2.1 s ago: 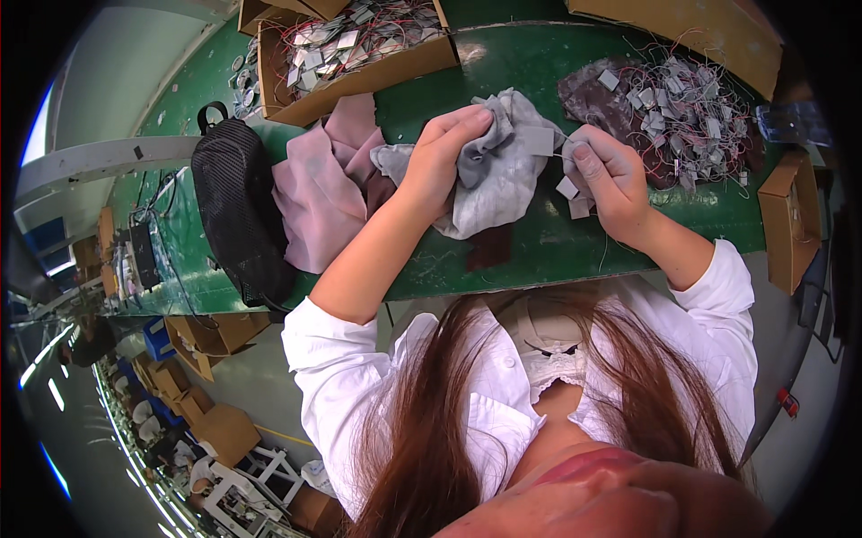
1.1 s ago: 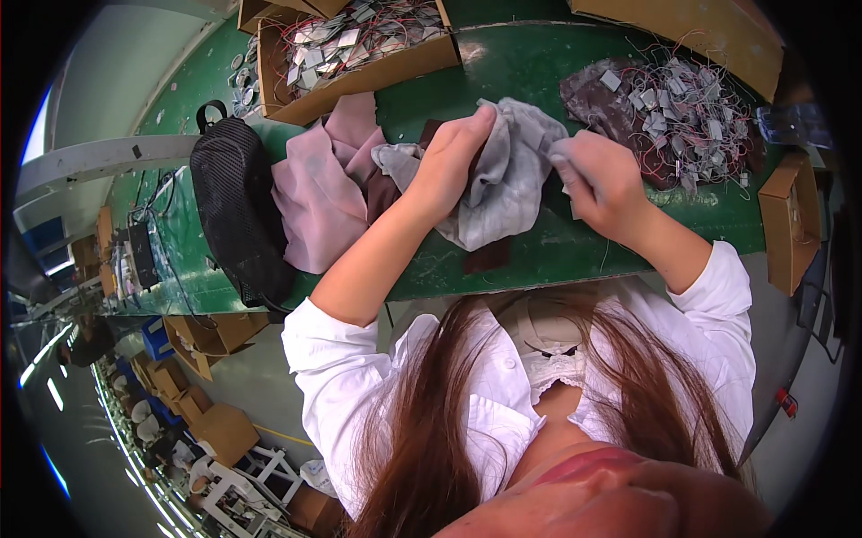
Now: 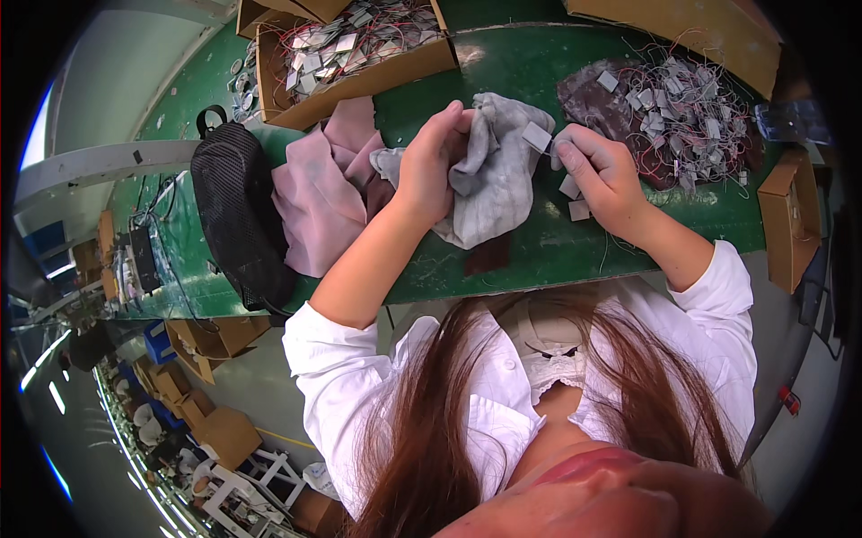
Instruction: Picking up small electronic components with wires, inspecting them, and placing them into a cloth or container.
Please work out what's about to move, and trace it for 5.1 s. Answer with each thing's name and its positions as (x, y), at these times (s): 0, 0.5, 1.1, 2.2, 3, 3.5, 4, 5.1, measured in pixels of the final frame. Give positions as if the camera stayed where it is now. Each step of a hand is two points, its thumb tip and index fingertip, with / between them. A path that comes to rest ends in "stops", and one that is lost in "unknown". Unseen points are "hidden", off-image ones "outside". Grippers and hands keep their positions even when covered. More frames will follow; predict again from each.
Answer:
gray wiping cloth: (490, 172) (499, 196) (496, 182) (502, 197) (500, 190) (500, 194) (501, 197) (501, 185)
small square wired component: (536, 137) (535, 161) (538, 154) hidden hidden hidden hidden (532, 152)
left hand: (466, 111)/(505, 121) (534, 175)/(537, 153) (492, 153)/(523, 143) (526, 170)/(541, 151) (526, 148)/(529, 141) (532, 168)/(527, 151) (533, 167)/(529, 148) (479, 107)/(517, 120)
right hand: (563, 150)/(561, 168) (556, 178)/(563, 174) (560, 169)/(566, 168) (558, 182)/(573, 184) (547, 176)/(555, 173) (542, 181)/(553, 176) (543, 183)/(550, 175) (554, 174)/(556, 169)

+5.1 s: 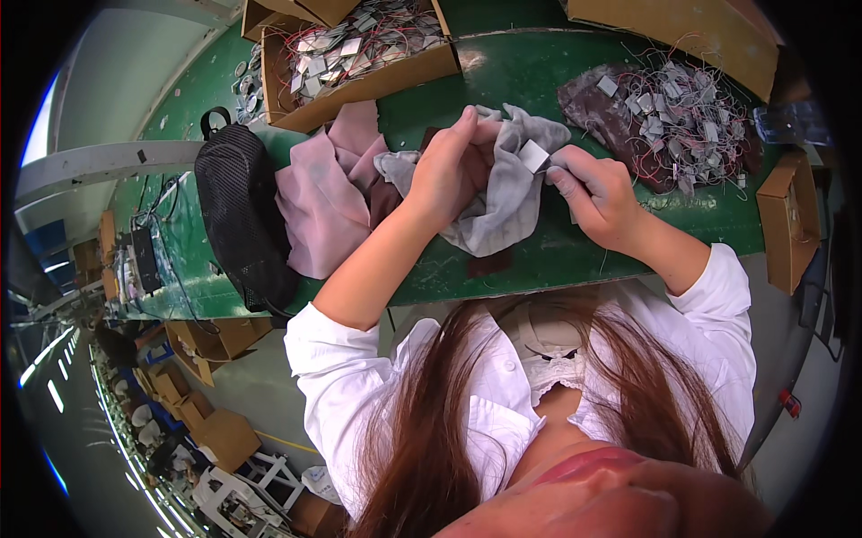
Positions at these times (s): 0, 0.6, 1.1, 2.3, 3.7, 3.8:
gray wiping cloth: (501, 188) (497, 187) (498, 200) (486, 156) (481, 146) (486, 144)
left hand: (480, 112)/(517, 124) (509, 143)/(514, 128) (532, 167)/(532, 142) (495, 104)/(484, 87) (490, 95)/(481, 80) (491, 94)/(482, 80)
right hand: (553, 177)/(556, 173) (554, 172)/(557, 170) (543, 182)/(551, 179) (598, 100)/(589, 101) (593, 80)/(588, 75) (593, 78)/(589, 74)

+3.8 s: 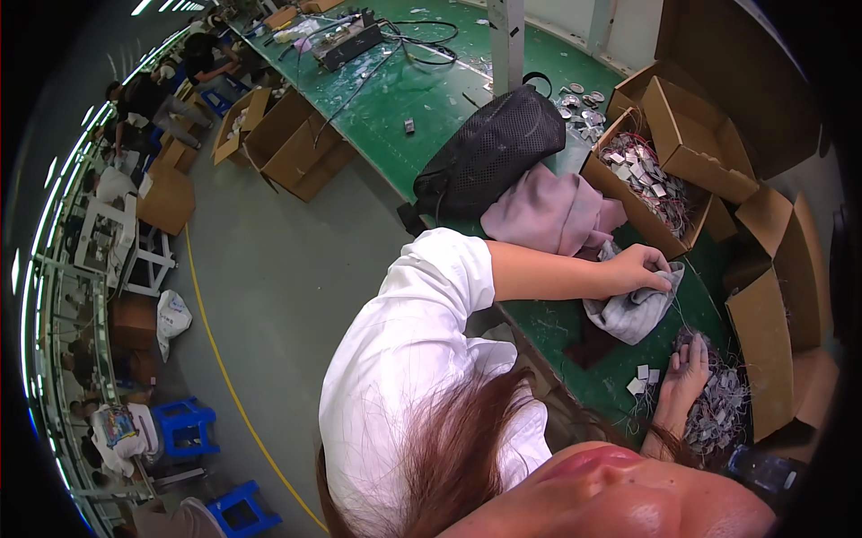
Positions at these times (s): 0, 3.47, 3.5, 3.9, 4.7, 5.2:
small square wired component: hidden (684, 339) (686, 345) (646, 376) stops
left hand: (667, 290)/(668, 279) (661, 290)/(662, 295) (661, 290)/(661, 295) (661, 293)/(660, 298) (656, 299)/(661, 302) (658, 299)/(660, 306)
right hand: (698, 338)/(698, 334) (684, 351)/(683, 357) (685, 358)/(682, 363) (647, 396)/(651, 401) (715, 395)/(720, 390) (709, 358)/(711, 350)

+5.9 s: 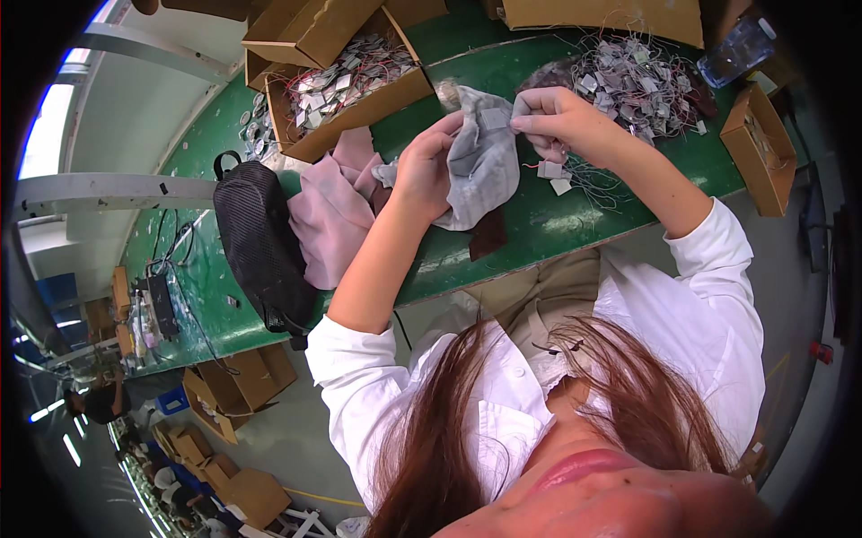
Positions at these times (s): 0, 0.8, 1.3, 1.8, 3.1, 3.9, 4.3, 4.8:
gray wiping cloth: (478, 161) (493, 171) (506, 164) (481, 157) (482, 163) (482, 165) (488, 153) (471, 164)
left hand: (457, 140)/(482, 110) (506, 141)/(513, 132) (511, 148)/(500, 142) (496, 146)/(499, 145) (477, 141)/(491, 145) (474, 141)/(484, 136) (481, 146)/(478, 119) (453, 131)/(463, 118)
right hand: (515, 122)/(524, 129) (526, 132)/(517, 135) (527, 139)/(509, 135) (514, 149)/(505, 159) (511, 153)/(504, 158) (514, 144)/(519, 154) stops

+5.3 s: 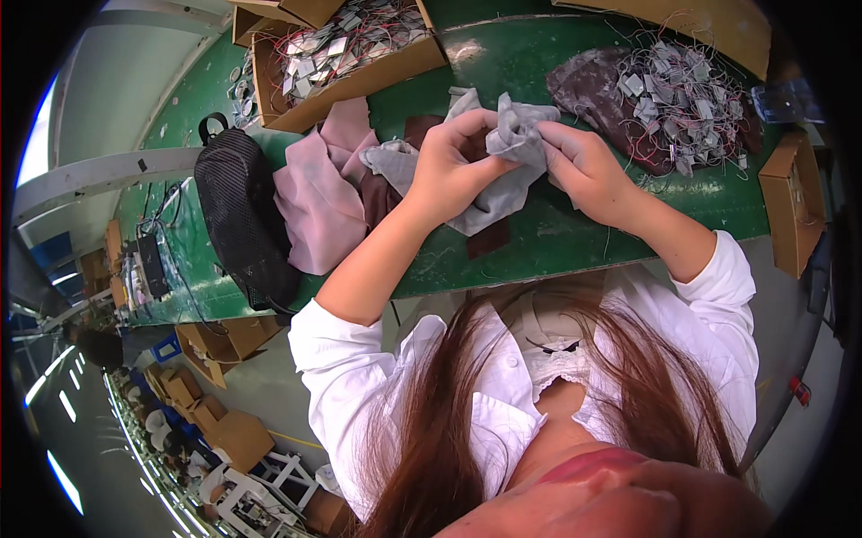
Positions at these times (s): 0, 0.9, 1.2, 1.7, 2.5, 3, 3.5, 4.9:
gray wiping cloth: (506, 164) (501, 164) (501, 164) (506, 174) (483, 151) (496, 164) (500, 153) (468, 145)
left hand: (518, 160)/(517, 130) (509, 141)/(514, 119) (500, 136)/(508, 124) (517, 154)/(518, 135) (460, 105)/(477, 97) (499, 134)/(506, 130) (520, 156)/(516, 128) (453, 99)/(473, 107)
right hand: (541, 151)/(534, 150) (540, 142)/(534, 152) (549, 132)/(550, 162) (544, 163)/(532, 140) (545, 147)/(543, 150) (541, 148)/(535, 148) (540, 156)/(536, 152) (546, 146)/(545, 157)

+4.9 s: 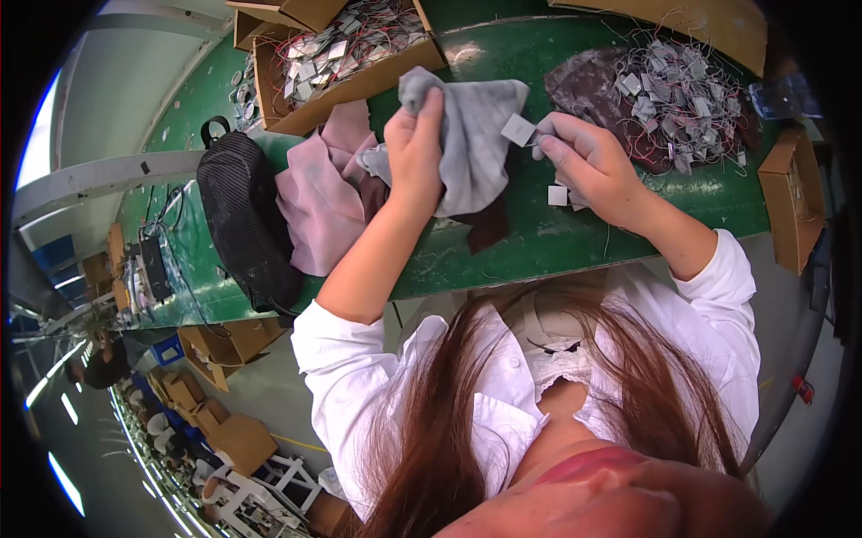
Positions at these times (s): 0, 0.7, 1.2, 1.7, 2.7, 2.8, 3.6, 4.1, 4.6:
gray wiping cloth: (467, 145) (490, 167) (486, 160) (504, 177) (481, 160) (480, 159) (498, 174) (480, 156) (483, 162)
small square wired component: (519, 130) (522, 140) (524, 146) hidden hidden hidden (538, 112) (600, 122) (563, 170)
left hand: (452, 100)/(471, 108) (507, 137)/(506, 117) (486, 112)/(500, 107) (522, 159)/(529, 147) (476, 135)/(496, 127) (466, 131)/(488, 120) (517, 155)/(524, 152) (476, 105)/(492, 107) (478, 108)/(492, 112)
right hand: (545, 145)/(544, 156) (536, 153)/(532, 141) (537, 154)/(534, 131) (539, 143)/(528, 131) (592, 67)/(580, 64) (599, 65)/(588, 61) (555, 110)/(541, 108) (584, 135)/(581, 129) (586, 191)/(585, 160)

